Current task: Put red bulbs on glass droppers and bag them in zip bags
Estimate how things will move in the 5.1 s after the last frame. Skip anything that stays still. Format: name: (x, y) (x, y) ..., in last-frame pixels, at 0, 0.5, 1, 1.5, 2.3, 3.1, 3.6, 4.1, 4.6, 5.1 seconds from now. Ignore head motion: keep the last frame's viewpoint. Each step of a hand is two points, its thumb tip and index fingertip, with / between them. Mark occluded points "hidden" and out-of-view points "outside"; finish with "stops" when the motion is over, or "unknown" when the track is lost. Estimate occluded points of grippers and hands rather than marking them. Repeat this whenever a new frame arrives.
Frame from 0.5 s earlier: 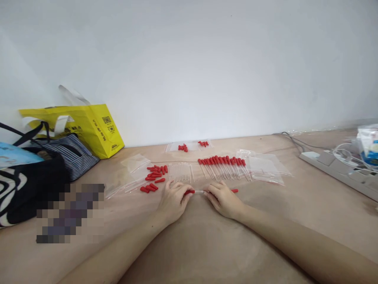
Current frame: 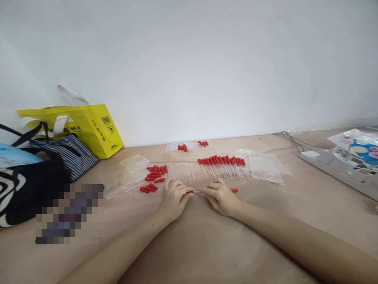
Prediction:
red rubber bulb: (190, 192) (190, 194) (188, 194) (190, 195) (190, 195) (198, 167) (200, 162) stops
clear glass dropper tube: (202, 192) (202, 192) (201, 192) (203, 194) (203, 194) (208, 174) (206, 171) hidden hidden hidden
red rubber bulb: (234, 191) (234, 191) (234, 191) (234, 191) (234, 191) (234, 191) (234, 191) (234, 191) (236, 195) (238, 197)
left hand: (192, 193)/(194, 194) (193, 194)/(195, 195) (192, 195)/(193, 194) (195, 195)/(195, 197) (195, 196)/(195, 194) (186, 187)/(183, 174) (175, 182)/(175, 178) (180, 185)/(181, 184) (180, 185)/(181, 186) (243, 201)/(245, 193)
right hand: (204, 195)/(197, 193) (206, 194)/(196, 193) (205, 192)/(202, 192) (205, 193)/(203, 195) (203, 194)/(202, 196) (206, 174)/(205, 175) (203, 165)/(204, 166) (199, 173)/(202, 171) (191, 172)/(195, 169) (225, 162)/(227, 164)

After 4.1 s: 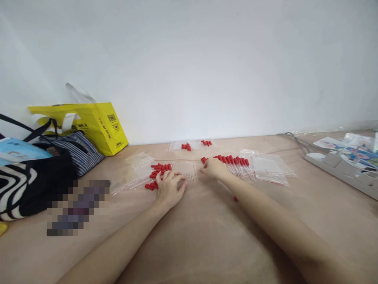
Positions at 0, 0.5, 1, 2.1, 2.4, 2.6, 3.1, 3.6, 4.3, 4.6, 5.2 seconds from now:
red rubber bulb: (236, 199) (239, 197) (242, 196) (188, 186) (190, 188) (190, 188) (195, 193) (191, 186) (190, 192) (192, 193) (194, 190)
clear glass dropper tube: hidden hidden (227, 162) (203, 185) (203, 186) (203, 188) (205, 193) (203, 187) (203, 191) (204, 193) (205, 189)
left hand: (184, 182)/(185, 181) (184, 183)/(185, 184) (247, 200)/(249, 192) (188, 187)/(193, 183) (190, 188)/(196, 185) (191, 188)/(195, 187) (195, 192)/(201, 192) (192, 187)/(197, 182) (193, 191)/(198, 180) (195, 193)/(200, 179) (194, 191)/(199, 187)
right hand: (203, 171)/(205, 170) (194, 171)/(198, 168) (229, 161)/(231, 163) (209, 186)/(204, 185) (208, 187)/(202, 187) (207, 190)/(200, 189) (206, 194)/(201, 197) (206, 189)/(203, 188) (207, 192)/(202, 193) (209, 192)/(202, 193) (207, 189)/(205, 189)

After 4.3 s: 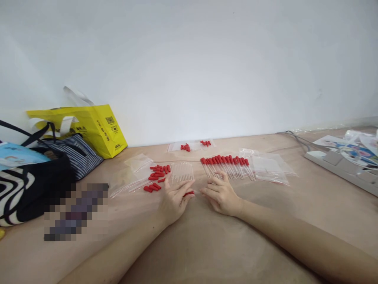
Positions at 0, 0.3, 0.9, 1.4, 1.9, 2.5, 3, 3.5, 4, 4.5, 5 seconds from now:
red rubber bulb: (190, 193) (191, 195) (193, 192) (193, 195) (193, 195) (203, 163) (206, 162) hidden hidden hidden hidden
clear glass dropper tube: (203, 192) (203, 194) (204, 191) (204, 194) (204, 194) (211, 173) (212, 171) hidden hidden hidden hidden
red rubber bulb: (162, 180) (162, 180) (162, 180) (162, 180) (162, 180) hidden hidden (163, 180) (168, 175) (193, 195) (194, 190)
clear glass dropper tube: hidden hidden hidden hidden hidden hidden hidden hidden hidden (214, 180) (211, 188)
left hand: (193, 193)/(197, 182) (194, 195)/(199, 181) (194, 192)/(198, 188) (196, 195)/(198, 197) (196, 195)/(197, 198) (187, 187)/(185, 174) (187, 189)/(187, 181) (163, 183)/(164, 179) (170, 176)/(170, 176) (193, 198)/(197, 197) (194, 190)/(197, 191)
right hand: (207, 194)/(202, 194) (208, 194)/(201, 195) (206, 190)/(205, 190) (205, 192)/(206, 195) (203, 193)/(204, 196) (210, 172)/(210, 175) (210, 165)/(212, 165) (191, 171)/(195, 171) (193, 169)/(195, 170) (224, 185)/(211, 180) (213, 189)/(211, 190)

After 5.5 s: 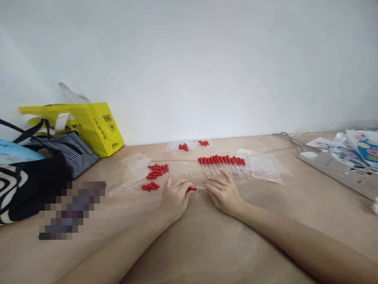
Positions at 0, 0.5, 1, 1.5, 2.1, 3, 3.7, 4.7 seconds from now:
red rubber bulb: (192, 189) (192, 190) (194, 193) (194, 192) (192, 192) (191, 191) (211, 164) hidden
clear glass dropper tube: (205, 189) (203, 190) (204, 193) (204, 193) (203, 191) (204, 190) (216, 173) hidden
left hand: (191, 190)/(194, 190) (191, 190)/(197, 190) (192, 193)/(198, 195) (193, 193)/(198, 195) (193, 194)/(196, 194) (195, 195)/(195, 191) (191, 189)/(190, 177) (155, 181)/(153, 182)
right hand: (209, 190)/(204, 189) (207, 193)/(202, 193) (206, 193)/(203, 196) (204, 193)/(201, 196) (204, 192)/(203, 193) (204, 191)/(204, 191) (210, 168)/(212, 173) (199, 165)/(200, 167)

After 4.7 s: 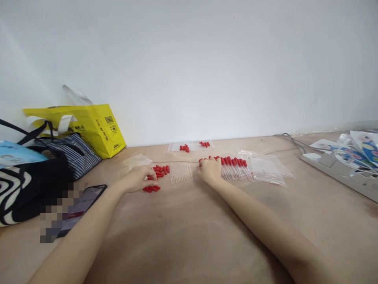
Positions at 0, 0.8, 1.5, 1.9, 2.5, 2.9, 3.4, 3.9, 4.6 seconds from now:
red rubber bulb: (156, 187) (156, 182) (196, 191) (195, 191) (195, 190) (196, 193) stops
clear glass dropper tube: hidden (189, 168) (209, 185) (206, 189) (205, 191) stops
left hand: (156, 182)/(155, 183) (156, 186)/(157, 183) (196, 194)/(202, 192) (195, 193)/(200, 192) (194, 191)/(198, 191) (196, 193)/(197, 196) (197, 194)/(198, 197) (196, 194)/(198, 193) (197, 195)/(200, 195)
right hand: (200, 166)/(202, 168) (190, 167)/(193, 168) (215, 186)/(210, 187) (210, 191)/(207, 192) (211, 194)/(206, 194) (212, 194)/(206, 196) (211, 193)/(207, 196) (208, 192)/(204, 194) (210, 192)/(208, 195)

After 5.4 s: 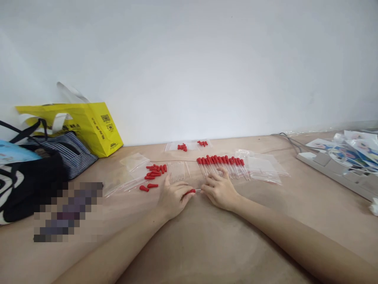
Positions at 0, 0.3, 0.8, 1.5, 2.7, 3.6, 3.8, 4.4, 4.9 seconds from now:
red rubber bulb: (191, 191) (207, 162) (207, 159) hidden hidden hidden hidden hidden hidden
clear glass dropper tube: (203, 190) (213, 171) (212, 170) hidden hidden hidden hidden hidden hidden
red rubber bulb: (153, 185) (153, 185) (153, 185) (152, 186) (192, 189) (193, 190) stops
clear glass dropper tube: hidden hidden hidden (187, 169) (202, 188) (203, 189) stops
left hand: (193, 192)/(195, 192) (190, 189)/(192, 181) (188, 191)/(191, 187) (152, 189)/(152, 185) (192, 191)/(195, 192) (194, 190)/(198, 190) (194, 191)/(198, 192) (195, 192)/(198, 193) (193, 192)/(198, 188)
right hand: (203, 190)/(207, 193) (212, 166)/(215, 172) (206, 163)/(208, 168) (188, 168)/(192, 168) (215, 190)/(202, 186) (209, 191)/(202, 189) (210, 192)/(202, 191) (206, 194)/(201, 196) (206, 191)/(205, 192)

